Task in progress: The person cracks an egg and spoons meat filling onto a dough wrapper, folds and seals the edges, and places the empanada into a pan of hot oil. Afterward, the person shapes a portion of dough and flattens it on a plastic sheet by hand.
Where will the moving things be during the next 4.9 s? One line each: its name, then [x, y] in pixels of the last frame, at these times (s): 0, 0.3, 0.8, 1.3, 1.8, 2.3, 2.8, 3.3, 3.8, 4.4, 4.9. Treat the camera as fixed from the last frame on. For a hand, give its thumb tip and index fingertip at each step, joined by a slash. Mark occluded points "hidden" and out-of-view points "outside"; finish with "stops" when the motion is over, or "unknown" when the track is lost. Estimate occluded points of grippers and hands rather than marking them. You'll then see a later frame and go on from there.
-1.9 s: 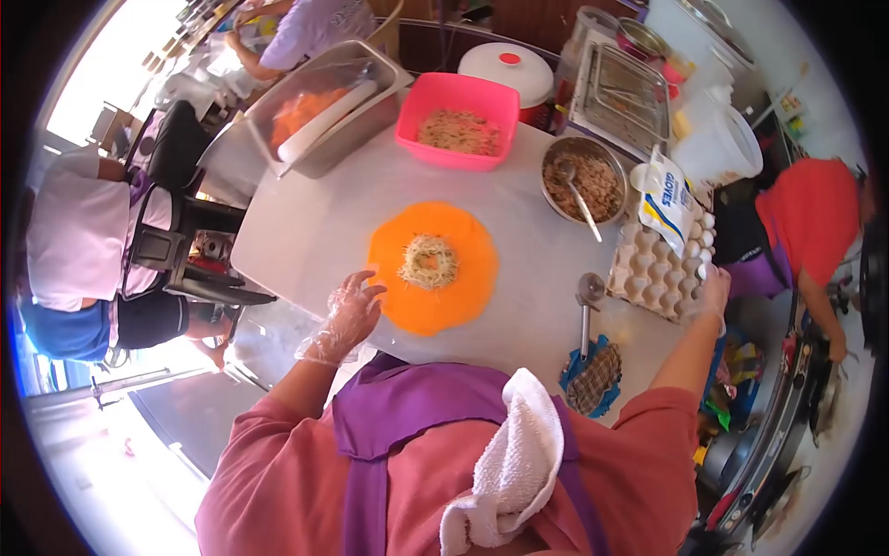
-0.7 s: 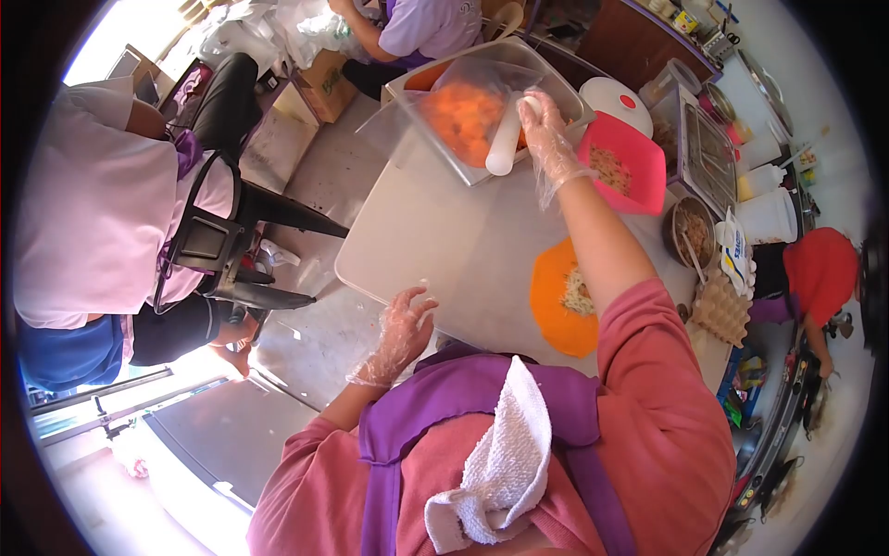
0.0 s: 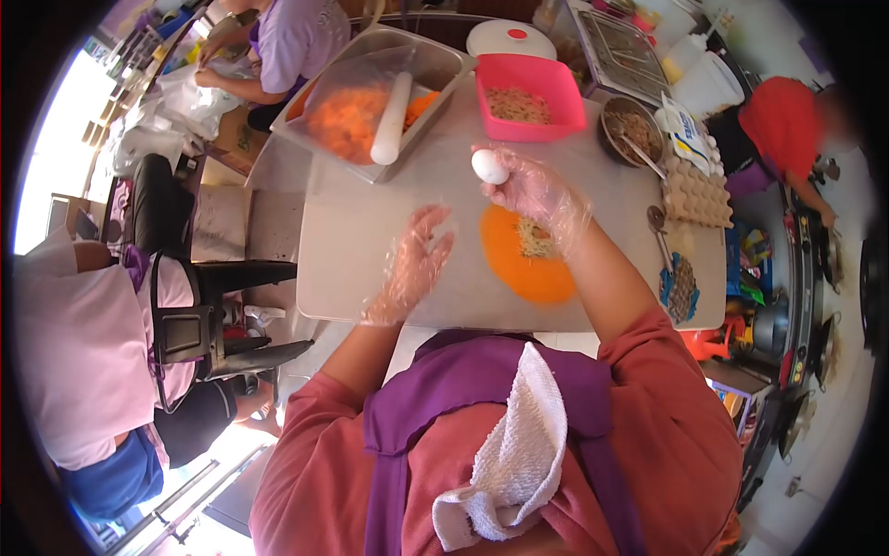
white egg: [489, 167] [527, 215] [561, 219] [554, 208] [548, 212] [552, 214] [548, 217] stops
left hand: [453, 236]/[450, 211] [522, 213]/[517, 196] [559, 206]/[554, 205] [557, 211]/[550, 200] [555, 218]/[546, 199] [551, 225]/[551, 200] [546, 223]/[545, 205] [551, 227]/[546, 210] [554, 228]/[550, 210] [543, 222]/[537, 209] [544, 224]/[539, 208]
right hand: [503, 151]/[478, 152] [540, 207]/[526, 204] [574, 221]/[556, 209] [561, 213]/[549, 205] [553, 220]/[545, 203] [551, 223]/[545, 200] [545, 226]/[540, 207] [549, 228]/[545, 209] stops

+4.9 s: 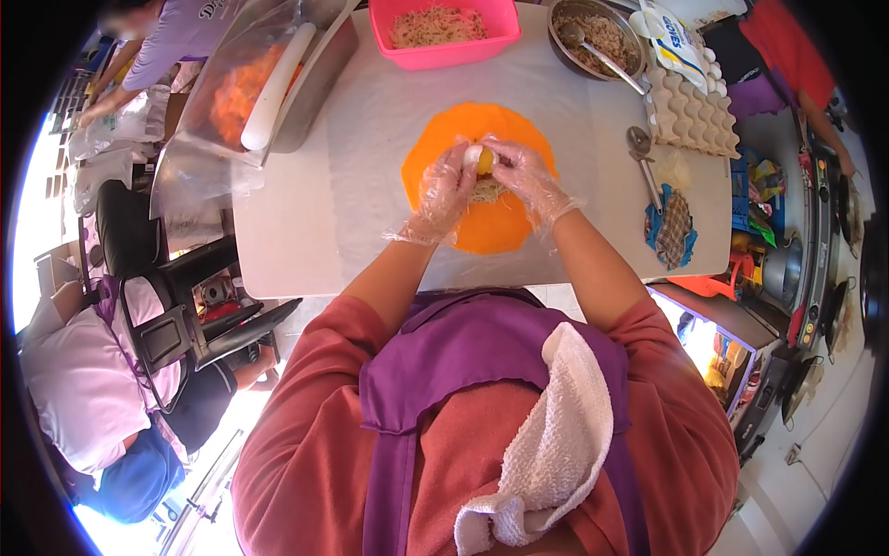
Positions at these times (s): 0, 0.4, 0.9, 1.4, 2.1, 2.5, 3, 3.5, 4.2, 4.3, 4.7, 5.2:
white egg: [478, 157] [476, 157] [474, 153] [454, 158] [414, 315] hidden hidden hidden hidden hidden hidden hidden
metal serving spoon: [603, 58] [603, 58] [603, 58] [603, 58] [603, 58] [603, 58] [603, 58] [603, 58] [602, 55] [592, 49] [591, 26] [588, 47]
left hand: [473, 164]/[468, 144] [473, 164]/[467, 143] [459, 154]/[474, 152] [431, 154]/[453, 145] [400, 311]/[418, 301] [398, 273]/[407, 264] [434, 239]/[437, 231] [432, 279]/[430, 273] [400, 356]/[398, 344] [403, 357]/[397, 353] [479, 282]/[470, 242] [514, 190]/[512, 163]
right hand: [493, 169]/[482, 145] [494, 167]/[481, 143] [491, 155]/[485, 138] [482, 169]/[474, 142] [459, 194]/[449, 172] [453, 187]/[449, 164] [514, 176]/[507, 158] [545, 165]/[541, 152] [628, 77]/[622, 60] [621, 57]/[613, 42] [619, 41]/[614, 46] [602, 55]/[598, 57]

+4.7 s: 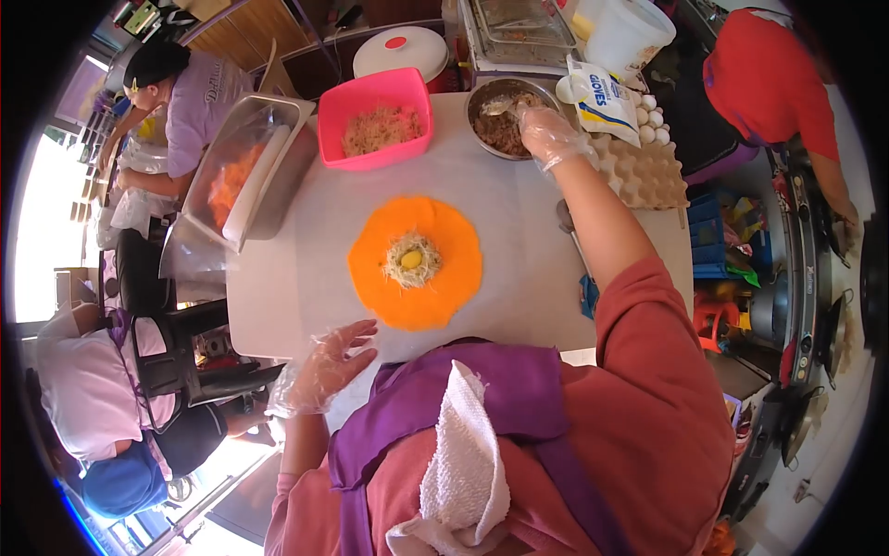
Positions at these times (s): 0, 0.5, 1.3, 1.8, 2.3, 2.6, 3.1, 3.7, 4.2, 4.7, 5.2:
metal serving spoon: [506, 107] [509, 128] [530, 146] [530, 146] [513, 134] [508, 121] [502, 125] [504, 134] [500, 140] [496, 138] [523, 134]
left hand: [374, 354]/[372, 322] [402, 280]/[406, 257] [394, 292]/[398, 274] [400, 296]/[405, 278] [464, 210]/[466, 203] [485, 148]/[471, 143] [494, 145]/[475, 125] [493, 147]/[475, 123] [496, 151]/[480, 133] [496, 152]/[476, 135] [405, 198]/[409, 188]
right hand: [524, 117]/[525, 123] [515, 135]/[515, 137] [540, 216]/[542, 207] [530, 216]/[528, 212] [527, 141]/[522, 135] [529, 123]/[526, 125] [516, 128]/[522, 138] [518, 144]/[521, 152] [515, 149]/[510, 152] [510, 144]/[504, 147] [537, 146]/[530, 142]

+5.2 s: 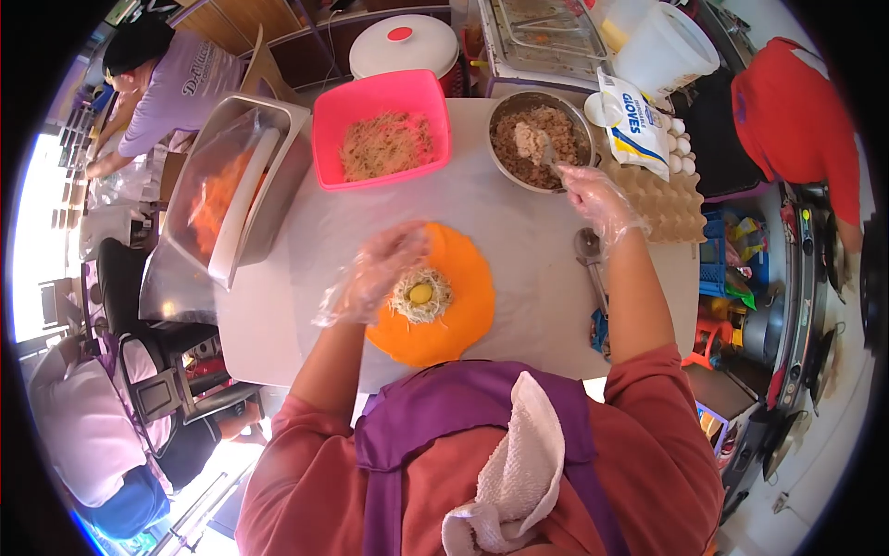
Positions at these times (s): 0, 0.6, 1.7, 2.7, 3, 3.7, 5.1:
metal serving spoon: [547, 157] [457, 264] [452, 273] [520, 158] [520, 157] [525, 172] [457, 269]
left hand: [422, 243]/[424, 225] [401, 301]/[389, 271] [373, 293]/[378, 264] [515, 176]/[488, 139] [511, 174]/[495, 143] [513, 182]/[491, 154] [422, 311]/[415, 278]
right hand: [565, 177]/[556, 168] [485, 280]/[474, 272] [479, 288]/[469, 275] [546, 173]/[542, 175] [544, 178]/[533, 170] [552, 197]/[538, 185] [485, 295]/[474, 278]

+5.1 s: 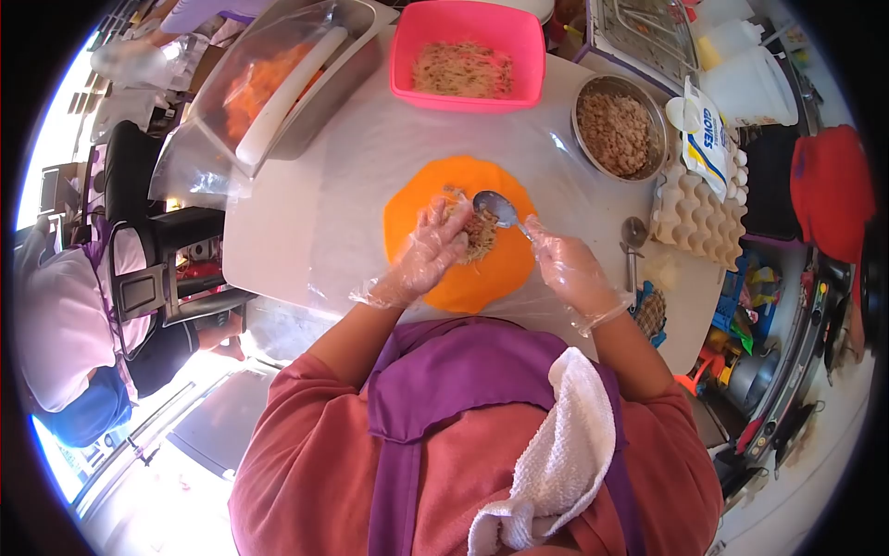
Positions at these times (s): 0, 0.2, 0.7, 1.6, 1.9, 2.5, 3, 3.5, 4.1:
metal serving spoon: [508, 217] [499, 224] [509, 224] [624, 152] stops
left hand: [465, 250]/[467, 213] [439, 232]/[447, 191] [464, 272]/[478, 246] [410, 230]/[417, 206] [424, 230]/[430, 218] [429, 238]/[433, 218] [438, 257]/[438, 198] [455, 257]/[462, 189] [453, 258]/[464, 200]
right hand: [540, 250]/[530, 230] [533, 258]/[522, 236] [538, 256]/[529, 234] [525, 165]/[513, 154] [445, 192]/[440, 182] [479, 200]/[476, 193] [487, 253]/[491, 230] [465, 259]/[469, 198] [467, 256]/[466, 211]

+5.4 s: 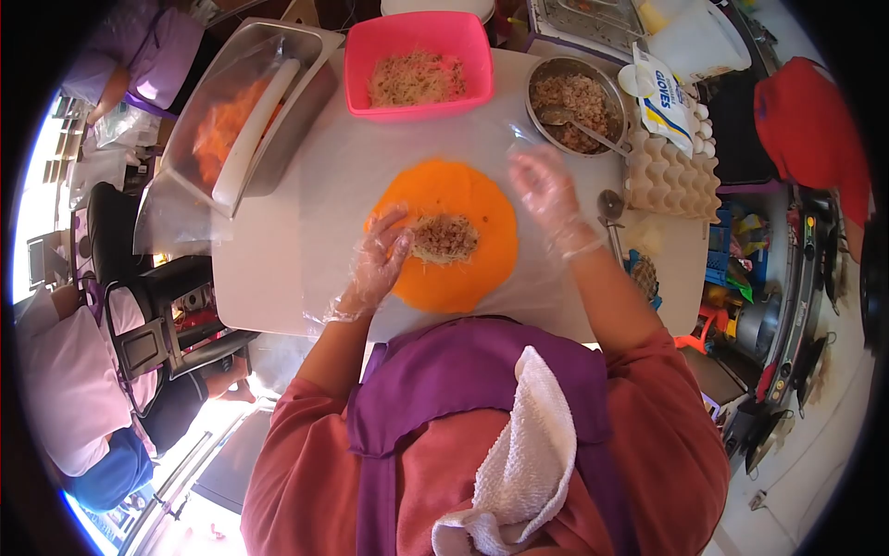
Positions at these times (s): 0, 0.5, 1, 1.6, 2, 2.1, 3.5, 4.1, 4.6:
metal serving spoon: [582, 128] [561, 119] [563, 116] [588, 121] stops
clear plastic sheet: [439, 231] [439, 231] [439, 231] [439, 231] [439, 231] [439, 231] [439, 231] [431, 243] [424, 243]
left hand: [409, 238]/[413, 233] [401, 240]/[403, 231] [388, 245]/[389, 236] [406, 253]/[405, 240] [400, 259]/[399, 245] [398, 259]/[396, 246] [387, 346]/[395, 313] [388, 332]/[394, 323] [383, 308]/[384, 300]
right hand: [515, 172]/[513, 159] [572, 136]/[567, 123] [570, 131]/[575, 127] [459, 235]/[452, 227] [494, 211]/[487, 205] [494, 215]/[487, 208] [487, 234]/[474, 222] [427, 225]/[426, 200] [415, 247]/[418, 218]

